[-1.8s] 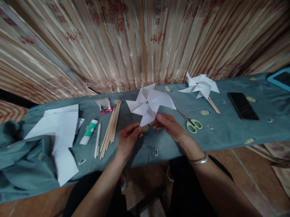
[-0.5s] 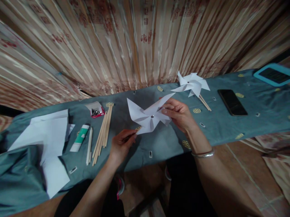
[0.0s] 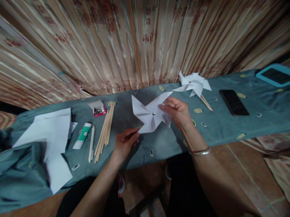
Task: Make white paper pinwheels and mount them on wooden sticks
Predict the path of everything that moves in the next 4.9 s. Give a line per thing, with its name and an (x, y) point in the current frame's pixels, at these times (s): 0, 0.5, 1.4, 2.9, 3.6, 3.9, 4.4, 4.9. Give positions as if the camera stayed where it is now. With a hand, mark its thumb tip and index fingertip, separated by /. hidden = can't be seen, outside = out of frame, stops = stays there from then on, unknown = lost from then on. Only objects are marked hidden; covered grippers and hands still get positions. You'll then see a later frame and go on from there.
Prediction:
white paper pinwheel on a wooden stick: (153, 115) (151, 113) (149, 111) (137, 106) (141, 106) (138, 105) (135, 105) (134, 105)
left hand: (141, 134)/(140, 131) (144, 135)/(142, 132) (144, 135)/(141, 130) (140, 134)/(137, 127) (139, 136)/(135, 129) (138, 135)/(135, 127) stops
right hand: (158, 107)/(160, 99) (156, 107)/(160, 99) (155, 106)/(157, 103) (155, 110)/(156, 116) (155, 109)/(156, 103) (153, 111)/(155, 109) (147, 117)/(149, 116) (146, 118)/(147, 118)

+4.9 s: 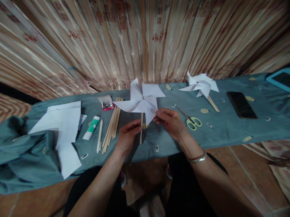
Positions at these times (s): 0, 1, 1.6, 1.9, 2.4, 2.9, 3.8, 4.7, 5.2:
white paper pinwheel on a wooden stick: (144, 99) (155, 105) (158, 106) (159, 107) (158, 107) (164, 117) (158, 111) (147, 101) (147, 100)
left hand: (144, 127)/(141, 121) (150, 133)/(147, 125) (153, 135)/(149, 128) (153, 135)/(150, 127) (152, 135)/(149, 127) (150, 143)/(149, 136) (148, 138)/(146, 130) (144, 132)/(141, 124) (145, 129)/(142, 122)
right hand: (156, 112)/(156, 113) (181, 93)/(159, 96) (180, 94)/(159, 94) (177, 95)/(161, 95) (190, 90)/(161, 93) (193, 92)/(175, 96) (177, 105)/(177, 105) (159, 111)/(155, 110) (150, 115)/(150, 117)

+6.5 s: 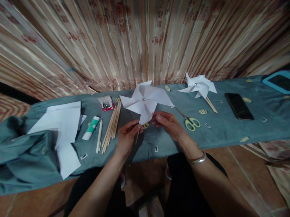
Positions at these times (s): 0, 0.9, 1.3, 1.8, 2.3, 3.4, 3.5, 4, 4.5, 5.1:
white paper pinwheel on a wooden stick: (144, 101) (164, 119) (163, 119) (162, 117) (158, 114) (152, 106) (151, 106) (151, 104) (152, 103) (156, 104)
left hand: (143, 125)/(140, 121) (149, 137)/(149, 134) (149, 136)/(149, 133) (149, 135)/(149, 132) (146, 133)/(146, 130) (144, 133)/(142, 126) (145, 133)/(142, 125) (145, 131)/(143, 124) (146, 131)/(143, 126) (146, 133)/(142, 128)
right hand: (156, 116)/(152, 117) (167, 114)/(165, 111) (162, 116)/(163, 112) (160, 115)/(162, 111) (164, 113)/(161, 108) (162, 113)/(158, 116) (161, 114)/(157, 118) (153, 118)/(152, 122) (147, 124)/(144, 133) (178, 107)/(176, 104)

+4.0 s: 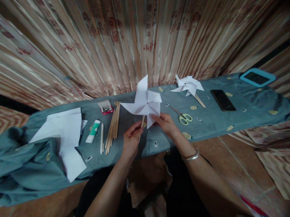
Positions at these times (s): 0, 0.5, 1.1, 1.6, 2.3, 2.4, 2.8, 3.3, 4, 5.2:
white paper pinwheel on a wooden stick: (147, 104) (148, 103) (152, 103) (146, 102) (147, 106) (147, 105) (147, 106) (145, 102) (148, 102) (141, 97)
right hand: (151, 115)/(150, 120) (146, 121)/(144, 130) (170, 104)/(169, 102) (159, 111)/(159, 113) (152, 119)/(152, 123) (152, 118)/(153, 123) (151, 120)/(152, 125) (152, 118)/(153, 123) (154, 117)/(155, 122) (143, 139)/(146, 139)

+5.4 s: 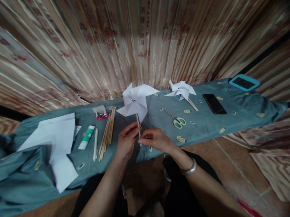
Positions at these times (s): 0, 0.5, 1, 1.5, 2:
white paper pinwheel on a wooden stick: (135, 102) (135, 100) (177, 67) (178, 86) (176, 90)
right hand: (137, 142)/(141, 143) (142, 136)/(144, 138) (183, 105)/(184, 107) (188, 109)/(191, 109) (184, 109)/(187, 109)

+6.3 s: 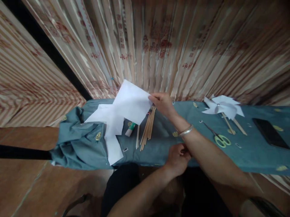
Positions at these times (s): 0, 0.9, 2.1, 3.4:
square sheet of white paper: (132, 102) (176, 136) (178, 135) (181, 137)
right hand: (149, 97)/(149, 103) (195, 131)/(191, 134) (190, 145)/(183, 143) (187, 136)/(186, 137)

